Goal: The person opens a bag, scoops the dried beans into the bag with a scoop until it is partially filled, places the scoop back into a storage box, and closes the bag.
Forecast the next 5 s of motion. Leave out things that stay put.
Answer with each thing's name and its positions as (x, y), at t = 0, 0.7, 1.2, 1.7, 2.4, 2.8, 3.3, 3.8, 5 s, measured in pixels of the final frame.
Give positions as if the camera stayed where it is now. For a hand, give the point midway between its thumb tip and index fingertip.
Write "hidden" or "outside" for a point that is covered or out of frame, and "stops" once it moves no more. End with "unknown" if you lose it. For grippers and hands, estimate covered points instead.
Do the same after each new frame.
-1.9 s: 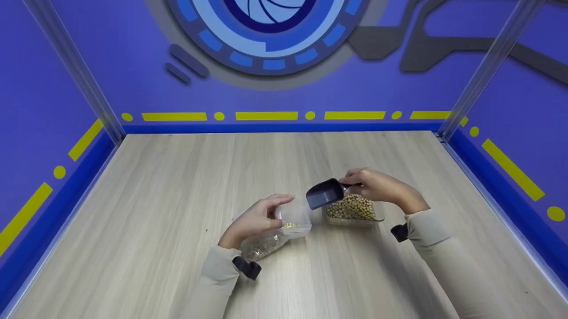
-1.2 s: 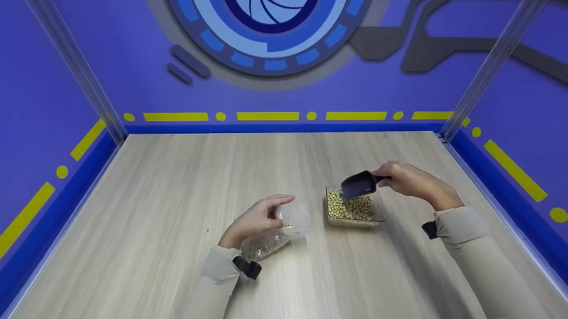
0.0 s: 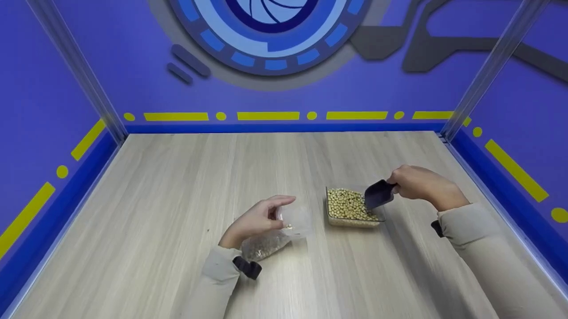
black plastic scoop: (380, 193) (375, 197) (370, 197) (369, 198) (366, 199) (364, 201) stops
right hand: (396, 195) (394, 195) (385, 199) (381, 200) (379, 200) (375, 202) (372, 202) stops

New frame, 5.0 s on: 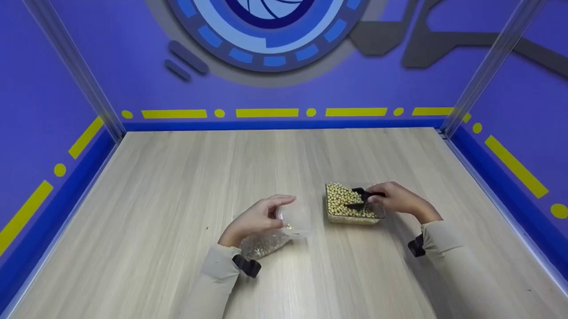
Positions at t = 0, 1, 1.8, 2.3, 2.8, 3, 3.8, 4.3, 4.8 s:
black plastic scoop: (359, 198) (357, 196) (357, 195) (356, 193) (357, 188) (356, 187) (339, 190) (326, 197) (318, 203)
right hand: (369, 199) (372, 196) (373, 195) (374, 194) (374, 192) (373, 190) (356, 192) (345, 197) (337, 201)

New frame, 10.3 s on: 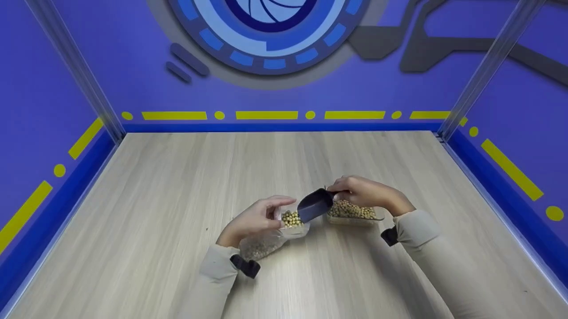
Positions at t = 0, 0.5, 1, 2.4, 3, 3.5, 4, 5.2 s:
black plastic scoop: (316, 204) (322, 196) (340, 191) (373, 191) (372, 190) (368, 192) (365, 195) (359, 197)
right hand: (334, 198) (342, 193) (358, 189) (388, 190) (386, 188) (381, 191) (377, 194) (373, 194)

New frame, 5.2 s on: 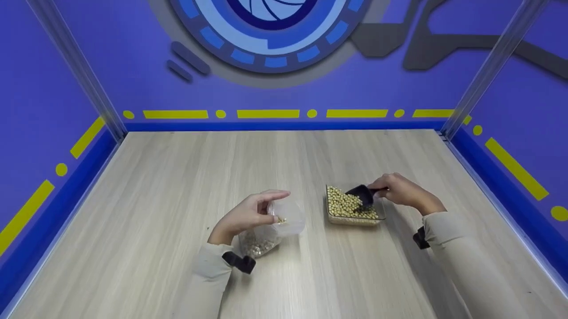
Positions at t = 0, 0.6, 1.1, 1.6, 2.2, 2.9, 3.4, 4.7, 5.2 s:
black plastic scoop: (361, 197) (357, 198) (356, 199) (354, 199) (354, 199) (355, 199) (354, 198) (353, 195) (353, 188)

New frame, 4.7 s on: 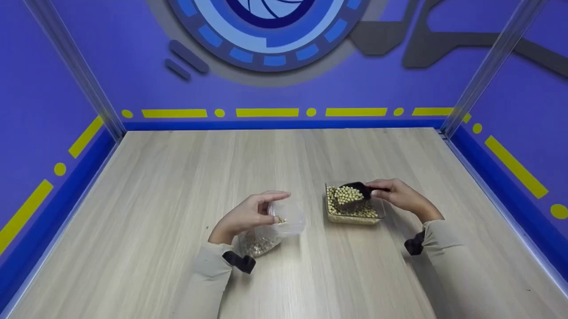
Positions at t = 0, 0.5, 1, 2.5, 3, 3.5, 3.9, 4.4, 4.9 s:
black plastic scoop: (352, 194) (352, 187) (345, 185) (313, 199) stops
right hand: (370, 192) (371, 186) (363, 184) (332, 196) stops

